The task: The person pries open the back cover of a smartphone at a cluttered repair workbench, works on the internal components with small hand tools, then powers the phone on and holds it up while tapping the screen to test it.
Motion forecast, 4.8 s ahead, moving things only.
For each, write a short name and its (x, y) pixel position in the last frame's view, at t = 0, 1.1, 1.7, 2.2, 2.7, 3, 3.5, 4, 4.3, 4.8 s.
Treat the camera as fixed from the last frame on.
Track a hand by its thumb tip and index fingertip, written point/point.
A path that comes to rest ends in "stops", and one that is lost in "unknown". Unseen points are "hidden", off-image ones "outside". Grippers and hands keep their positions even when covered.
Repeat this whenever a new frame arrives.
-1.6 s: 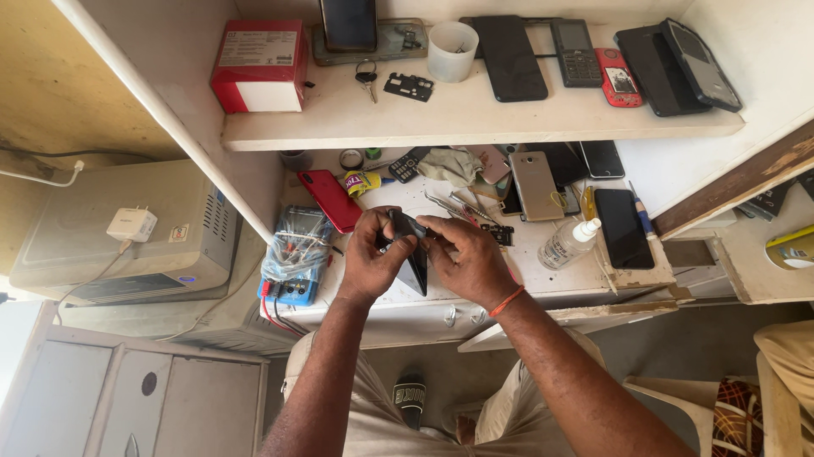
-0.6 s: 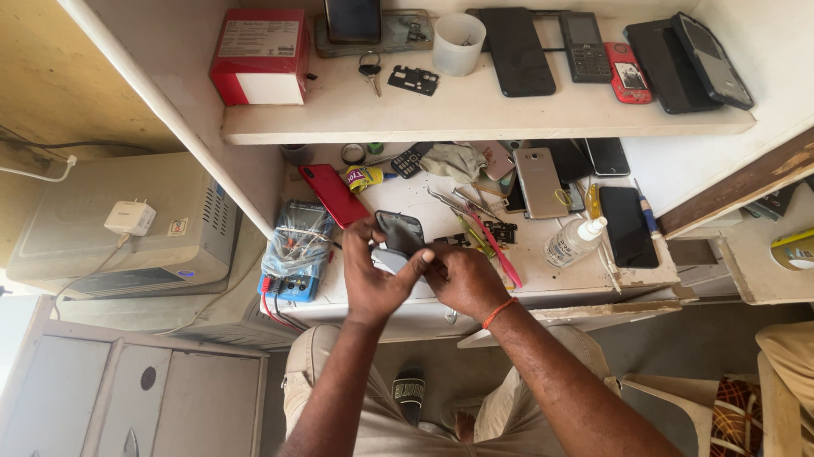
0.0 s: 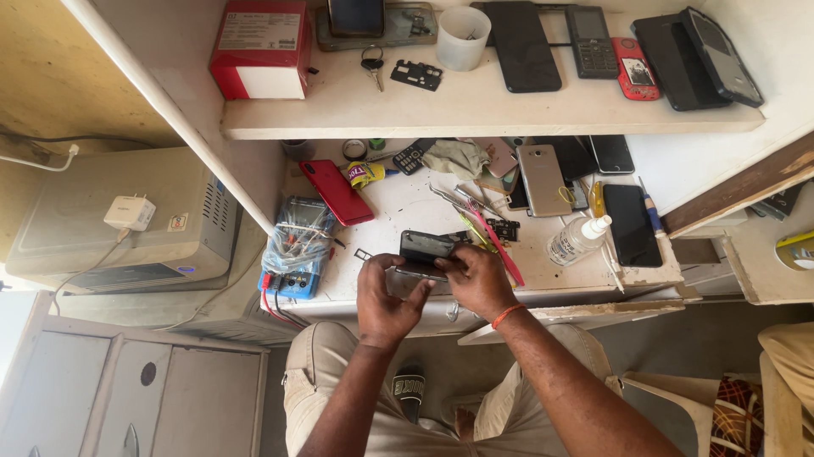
smartphone chassis frame: (427, 248) (425, 286) (424, 277) (430, 242) (432, 242) (429, 214) (412, 226) (423, 228) (426, 220) (427, 236)
black phone display panel with copper back: (418, 270) (418, 327) (426, 319) (428, 271) (433, 270) (430, 243) (416, 223) (425, 227) (426, 233) (429, 234)
left hand: (429, 283)/(398, 261) (403, 299)/(399, 264) (413, 304)/(402, 263) (408, 289)/(403, 253) (405, 278)/(405, 257) (421, 264)/(409, 259) (420, 261)/(396, 265) (418, 262)/(401, 257) (418, 271)/(403, 257) (428, 289)/(405, 248)
right hand: (440, 262)/(447, 265) (449, 283)/(443, 257) (446, 276)/(435, 257) (436, 250)/(448, 254) (439, 251)/(456, 255) (458, 241)/(457, 225) (454, 259)/(447, 237) (432, 276)/(449, 266) (434, 279)/(451, 267) (433, 279)/(442, 277)

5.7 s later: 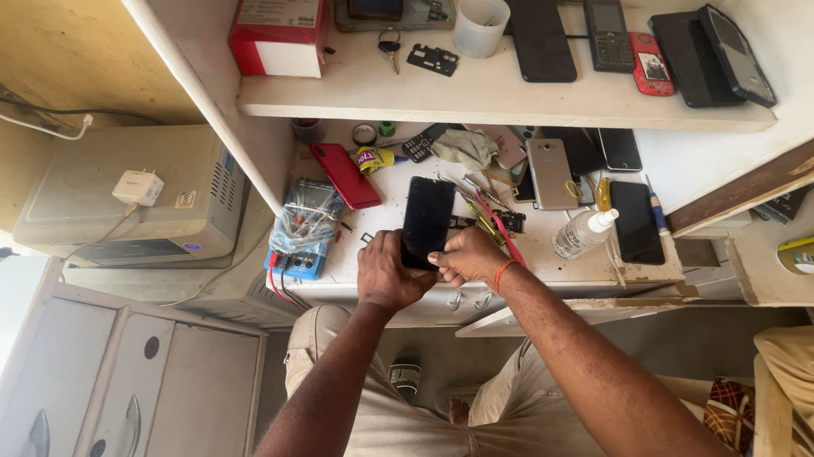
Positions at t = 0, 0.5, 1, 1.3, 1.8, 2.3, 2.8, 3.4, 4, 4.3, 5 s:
smartphone chassis frame: (425, 226) (415, 222) (417, 223) (418, 223) (417, 225) (416, 224) (415, 225) (402, 229) (403, 213) (390, 228) (404, 238)
black phone display panel with copper back: (426, 222) (417, 218) (419, 220) (419, 219) (418, 221) (417, 222) (417, 218) (411, 232) (419, 223) (419, 244) (418, 239)
left hand: (435, 274)/(403, 237) (430, 267)/(397, 244) (434, 268)/(398, 242) (438, 272)/(393, 230) (433, 271)/(392, 231) (434, 271)/(395, 232) (432, 269)/(394, 232) (418, 276)/(392, 249) (443, 258)/(424, 242) (435, 304)/(434, 245) (439, 299)/(432, 247)
right hand: (430, 257)/(442, 267) (431, 251)/(448, 257) (435, 251)/(448, 255) (427, 244)/(440, 261) (426, 246)/(445, 257) (428, 246)/(443, 252) (433, 253)/(435, 264) (433, 256)/(427, 259) (449, 255)/(454, 252) (450, 263)/(462, 255) (452, 264)/(466, 257)

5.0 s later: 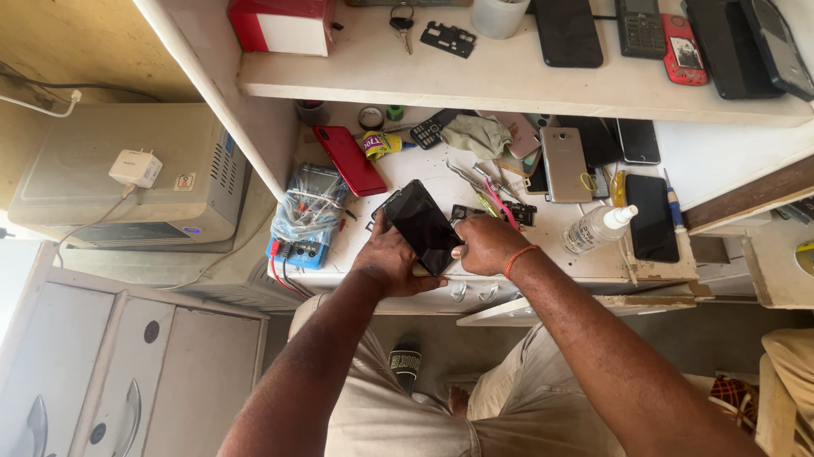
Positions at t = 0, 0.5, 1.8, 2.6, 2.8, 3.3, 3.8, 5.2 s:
smartphone chassis frame: (410, 226) (411, 227) (413, 229) (413, 221) (414, 216) (417, 212) (417, 209) (405, 201)
black phone display panel with copper back: (424, 227) (423, 227) (419, 222) (419, 211) (419, 203) (420, 201) (418, 198) (424, 238)
left hand: (443, 290)/(437, 236) (443, 290)/(439, 233) (444, 284)/(421, 220) (444, 274)/(417, 207) (434, 252)/(391, 196) (425, 243)/(389, 193) (425, 238)/(390, 192) (393, 229)/(391, 224)
right hand: (457, 254)/(472, 247) (458, 253)/(466, 242) (450, 242)/(467, 241) (445, 228)/(460, 229) (442, 220)/(450, 221) (443, 212)/(453, 219) (441, 210)/(442, 216) (451, 237)/(448, 229)

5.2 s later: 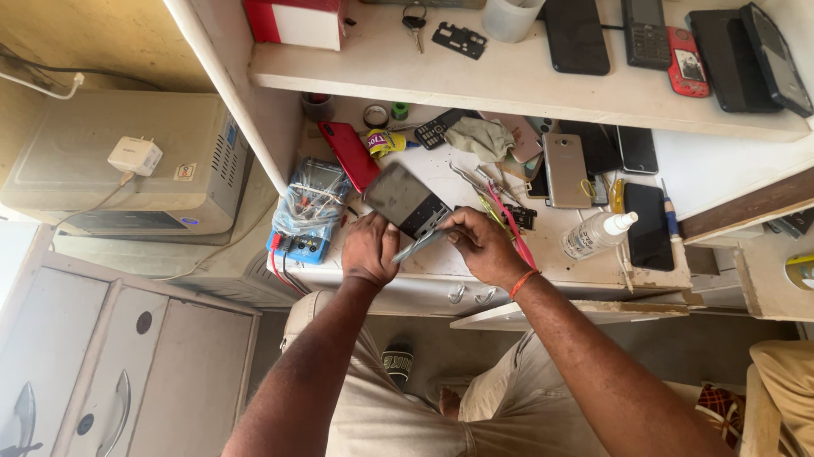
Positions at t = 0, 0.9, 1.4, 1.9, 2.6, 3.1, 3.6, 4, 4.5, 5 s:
smartphone chassis frame: (406, 201) (412, 223) (395, 209) (396, 208) (394, 208) (417, 199) stops
black phone display panel with copper back: (424, 239) (419, 264) (415, 264) (417, 256) (419, 194) (426, 192) (419, 190) stops
left hand: (393, 228)/(390, 223) (417, 228)/(402, 228) (413, 221)/(401, 225) (407, 220)/(396, 234) (406, 212)/(395, 227) (423, 235)/(408, 230) (417, 230)/(410, 232) (414, 231)/(409, 231) (414, 234)/(407, 232) (414, 227)/(407, 230)
right hand: (450, 238)/(448, 230) (458, 250)/(447, 233) (459, 253)/(443, 235) (459, 240)/(445, 230) (454, 219)/(452, 226) (456, 215)/(450, 221) (448, 218)/(441, 225) (445, 218)/(441, 224) stops

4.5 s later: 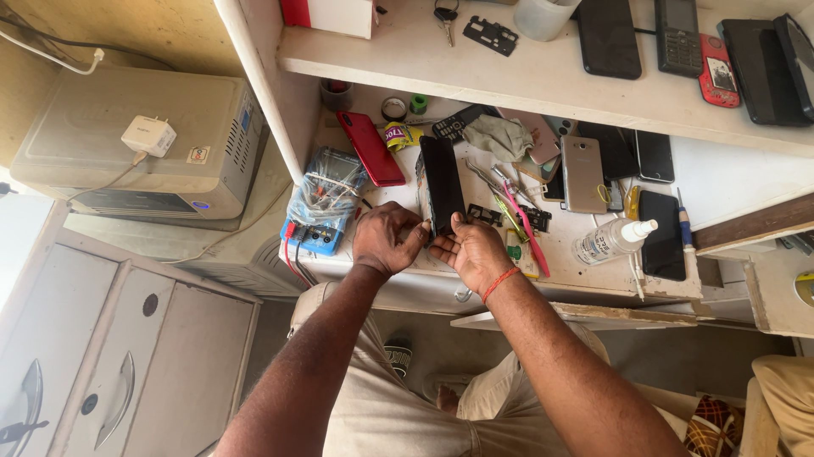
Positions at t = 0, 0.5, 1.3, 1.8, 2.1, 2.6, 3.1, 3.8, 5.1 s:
smartphone chassis frame: (430, 190) (428, 191) (418, 181) (421, 199) (420, 196) (410, 182) (403, 187) (422, 232) (429, 220)
black phone display panel with copper back: (443, 184) (440, 184) (462, 178) (523, 152) (517, 155) (461, 182) stops
left hand: (425, 230)/(417, 228) (425, 223)/(417, 226) (416, 221)/(405, 212) (389, 209)/(393, 208) (375, 203)/(380, 203) (357, 183)/(373, 189) (348, 200)/(360, 198) (387, 241)/(389, 241) (402, 238)/(405, 210)
right hand: (454, 213)/(448, 219) (451, 213)/(447, 220) (460, 204)/(449, 201) (544, 183)/(555, 184) (538, 185)/(542, 179) (461, 246)/(449, 236) (403, 255)/(414, 214) (498, 197)/(496, 182) (506, 268)/(500, 246)

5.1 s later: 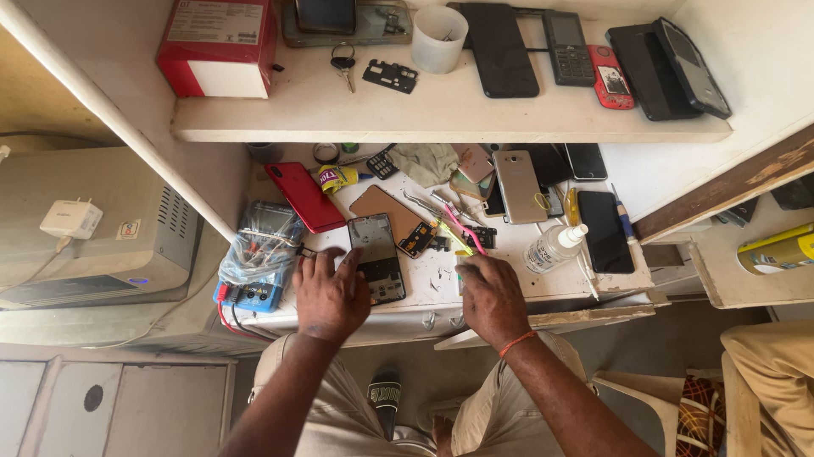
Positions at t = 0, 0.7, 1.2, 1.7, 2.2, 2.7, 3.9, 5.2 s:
thin metal scraping tool: hidden hidden hidden hidden hidden (486, 277) (457, 321) (459, 303)
left hand: (358, 277)/(357, 248) (369, 286)/(353, 254) (370, 288)/(350, 259) (375, 293)/(357, 261) (374, 292)/(359, 260) (399, 310)/(377, 250) stops
right hand: (468, 289)/(458, 268) (466, 283)/(459, 268) (426, 263)/(424, 240) (378, 162)/(359, 155) (381, 147)/(380, 139) (455, 290)/(467, 266) (433, 304)/(444, 306) (431, 296)/(439, 289)

